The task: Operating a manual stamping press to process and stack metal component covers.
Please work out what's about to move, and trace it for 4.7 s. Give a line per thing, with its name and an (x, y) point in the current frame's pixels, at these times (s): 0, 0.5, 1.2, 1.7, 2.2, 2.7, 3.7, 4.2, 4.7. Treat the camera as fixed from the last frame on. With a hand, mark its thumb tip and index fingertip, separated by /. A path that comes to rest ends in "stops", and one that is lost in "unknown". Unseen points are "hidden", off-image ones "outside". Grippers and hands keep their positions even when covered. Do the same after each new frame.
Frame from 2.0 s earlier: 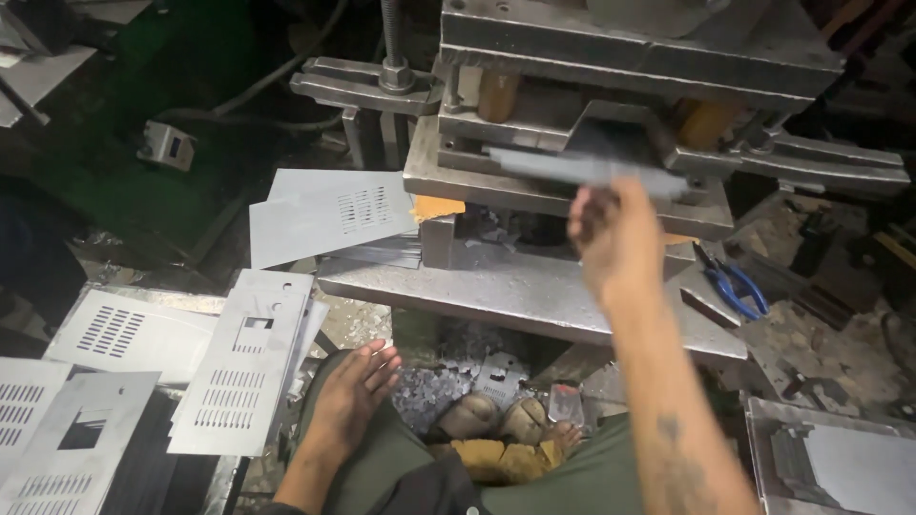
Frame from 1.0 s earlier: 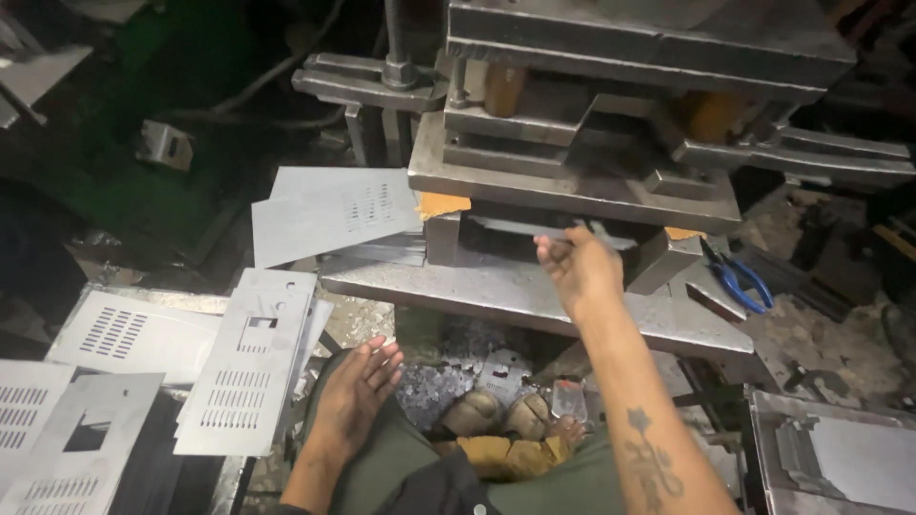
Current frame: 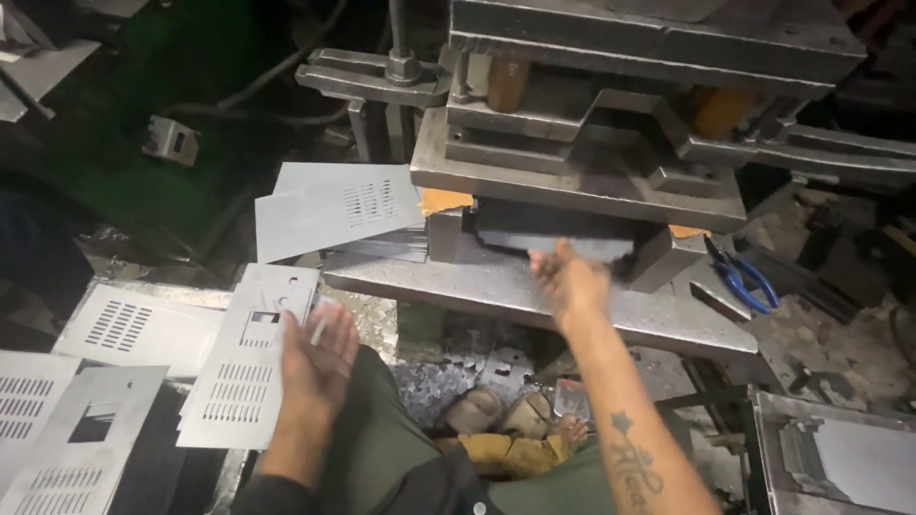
slotted gray metal cover sheet: (551, 236) (545, 284) (564, 286) (564, 286) (564, 286) (564, 286) (564, 286) hidden hidden
slotted gray metal cover sheet: (338, 215) (310, 208) (606, 176) (635, 135) (630, 133) (626, 135) (596, 198) (555, 287) (555, 287)
slotted gray metal cover sheet: (312, 176) (312, 176) (312, 176) (312, 176) (312, 176) (351, 206) (315, 232) (440, 223) (594, 156)
left hand: (284, 310)/(324, 301) (236, 262)/(241, 264) (507, 180)/(518, 182) (400, 280)/(404, 274) (239, 234)/(261, 245) (287, 235)/(261, 241) (234, 275)/(242, 276) (330, 264)/(344, 260) (502, 151)/(507, 169)
right hand: (567, 243)/(558, 250) (567, 303)/(545, 330) (624, 182)/(605, 182) (623, 166)/(608, 157) (613, 161)/(598, 154) (609, 156)/(594, 158) (625, 233)/(615, 231) (568, 322)/(549, 336) (614, 171)/(602, 169)

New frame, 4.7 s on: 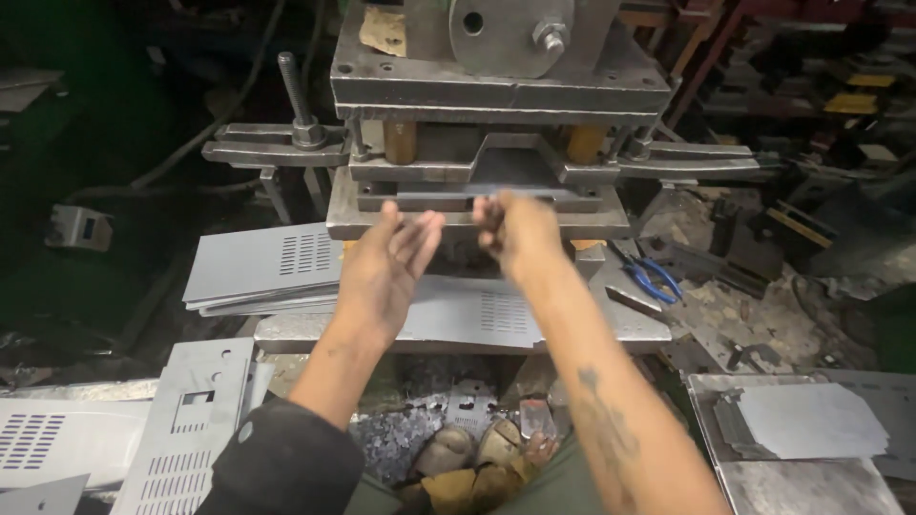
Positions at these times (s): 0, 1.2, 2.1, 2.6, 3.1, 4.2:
slotted gray metal cover sheet: (484, 187) (515, 169) (481, 313) stops
slotted gray metal cover sheet: (265, 262) (271, 259) (243, 291) (418, 264) (508, 163) (512, 160)
left hand: (388, 199)/(405, 212) (205, 293)/(192, 304) (152, 355)/(158, 349) (314, 299)/(331, 292) (411, 230)/(427, 225) (195, 294)/(175, 328)
right hand: (503, 198)/(492, 199) (513, 194)/(497, 189) (511, 341)/(503, 339) (482, 334)/(476, 321) (505, 188)/(498, 185) (510, 188)/(493, 184)

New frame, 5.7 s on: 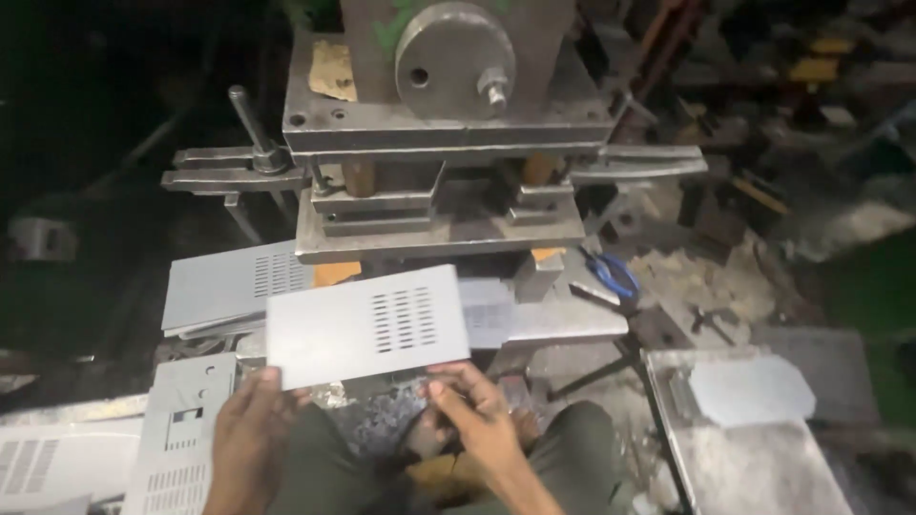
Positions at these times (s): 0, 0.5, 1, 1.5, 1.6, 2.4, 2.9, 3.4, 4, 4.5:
slotted gray metal cover sheet: (368, 328) (531, 223) (508, 179) (498, 179) (499, 177) (469, 191) (411, 349) (421, 329) (428, 338) (428, 338)
slotted gray metal cover sheet: (236, 283) (236, 283) (236, 283) (236, 283) (236, 283) (236, 283) (236, 283) (236, 283) (222, 290) (336, 281)
left hand: (268, 375)/(289, 370) (380, 232)/(395, 235) (358, 352)/(375, 351) (307, 428)/(327, 416) (307, 426)/(326, 418) (311, 430)/(325, 419) (178, 293)/(134, 331) (178, 313)/(159, 330) (143, 327)/(151, 335) (239, 324)/(251, 321)
right hand: (436, 386)/(429, 372) (483, 237)/(470, 241) (484, 200)/(470, 189) (468, 195)/(455, 196) (469, 196)/(455, 196) (474, 199)/(461, 190) (478, 338)/(473, 334) (466, 328)/(461, 344) (473, 359)/(462, 375) (443, 358)/(432, 341)

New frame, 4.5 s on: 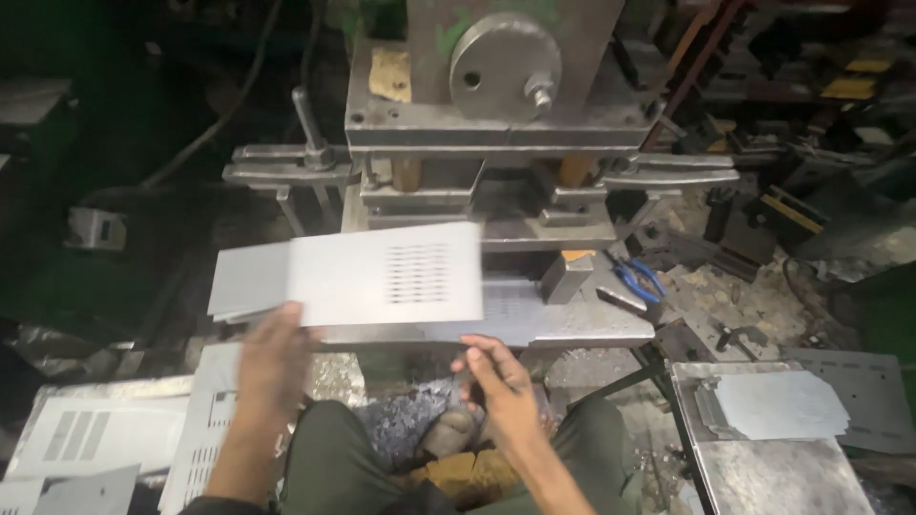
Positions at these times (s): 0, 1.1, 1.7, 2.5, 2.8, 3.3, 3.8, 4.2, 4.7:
slotted gray metal cover sheet: (385, 273) (515, 181) (517, 192) (488, 321) stops
slotted gray metal cover sheet: (255, 279) (255, 279) (283, 284) (452, 251) (496, 218) (489, 250) (499, 221) (513, 182) (519, 185)
left hand: (293, 312)/(301, 311) (244, 266)/(249, 261) (230, 324)/(228, 334) (341, 283)/(351, 280) (415, 266)/(423, 268) (402, 282)/(407, 283) (404, 257)/(422, 255) (313, 309)/(325, 306) (209, 282)/(180, 294)
right hand: (475, 353)/(464, 337) (498, 207)/(485, 208) (502, 204)/(487, 201) (488, 328)/(482, 340) (511, 266)/(499, 261) (493, 286)/(487, 295) (503, 232)/(495, 232) (507, 206)/(492, 201) (498, 208)/(485, 209)

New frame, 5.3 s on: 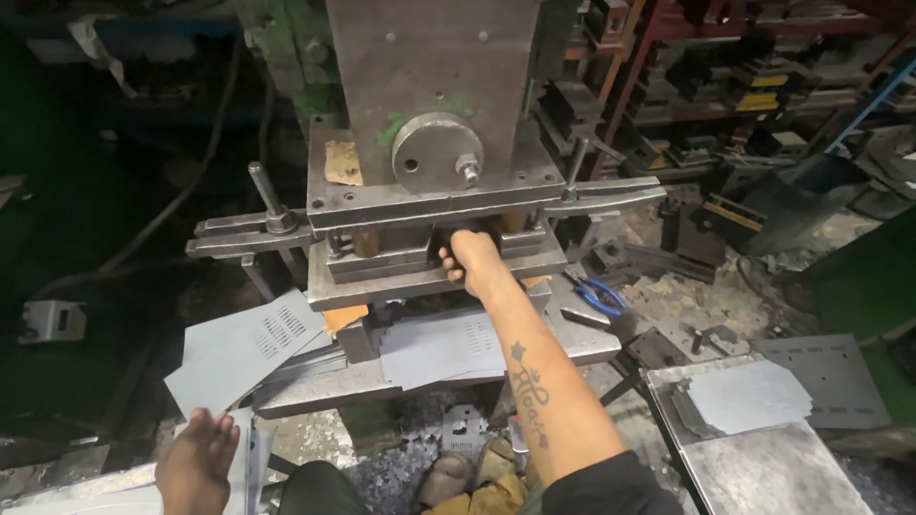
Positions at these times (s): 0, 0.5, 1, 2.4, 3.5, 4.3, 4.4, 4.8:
slotted gray metal cover sheet: (461, 229) (453, 310) (444, 364) (444, 364) hidden hidden hidden hidden
slotted gray metal cover sheet: (246, 353) (193, 396) (381, 323) (466, 235) (450, 344) (437, 360) stops
slotted gray metal cover sheet: hidden (265, 348) (265, 348) (265, 348) (254, 365) (240, 354) (255, 370) (187, 397)
left hand: (196, 412)/(207, 420) (156, 472)/(155, 485) (290, 366)/(306, 357) (185, 374)/(171, 394) (175, 414)/(196, 425) (161, 407)/(181, 428) (166, 422)/(183, 439) (115, 459)/(104, 446)
right hand: (456, 243)/(444, 244) (480, 335)/(471, 329) (461, 380)/(455, 390) (459, 250)/(452, 249) (483, 367)/(474, 363) (478, 397)/(468, 415) (476, 399)/(467, 417) (472, 396)/(462, 409)

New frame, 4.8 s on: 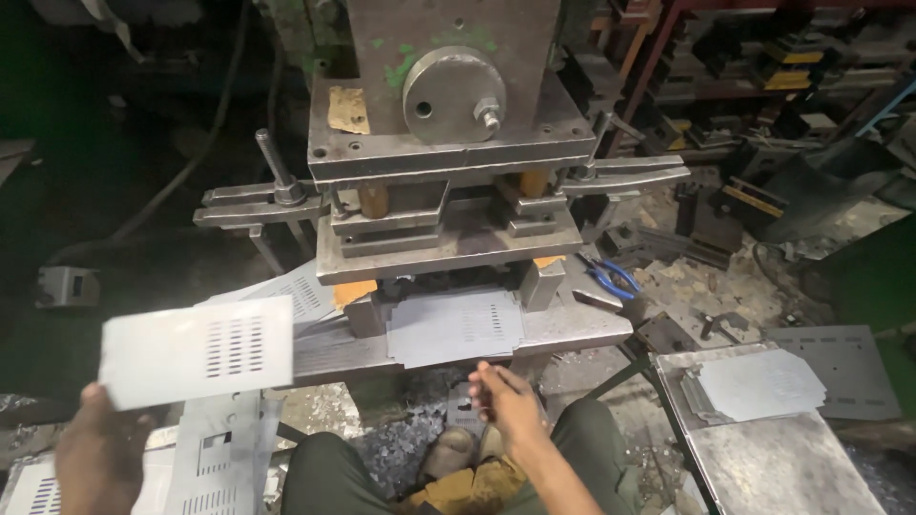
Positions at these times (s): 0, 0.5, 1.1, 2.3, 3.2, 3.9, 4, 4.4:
slotted gray metal cover sheet: (197, 352) (463, 244) (478, 200) (481, 204) (462, 321) (440, 334) stops
slotted gray metal cover sheet: (293, 292) (293, 292) (293, 292) (266, 321) (237, 350) (459, 250) (463, 231) (477, 196)
left hand: (132, 412)/(121, 399) (368, 252)/(384, 256) (280, 405)/(298, 404) (194, 371)/(210, 380) (170, 429)/(177, 429) (370, 262)/(386, 263) (373, 256)/(395, 259) (324, 380)/(339, 376)
right hand: (482, 366)/(471, 379) (474, 264)/(461, 268) (476, 221)/(465, 212) (472, 215)/(462, 213) (492, 339)/(486, 348) (470, 259)/(463, 267) (468, 229)/(463, 234) (469, 216)/(461, 211)

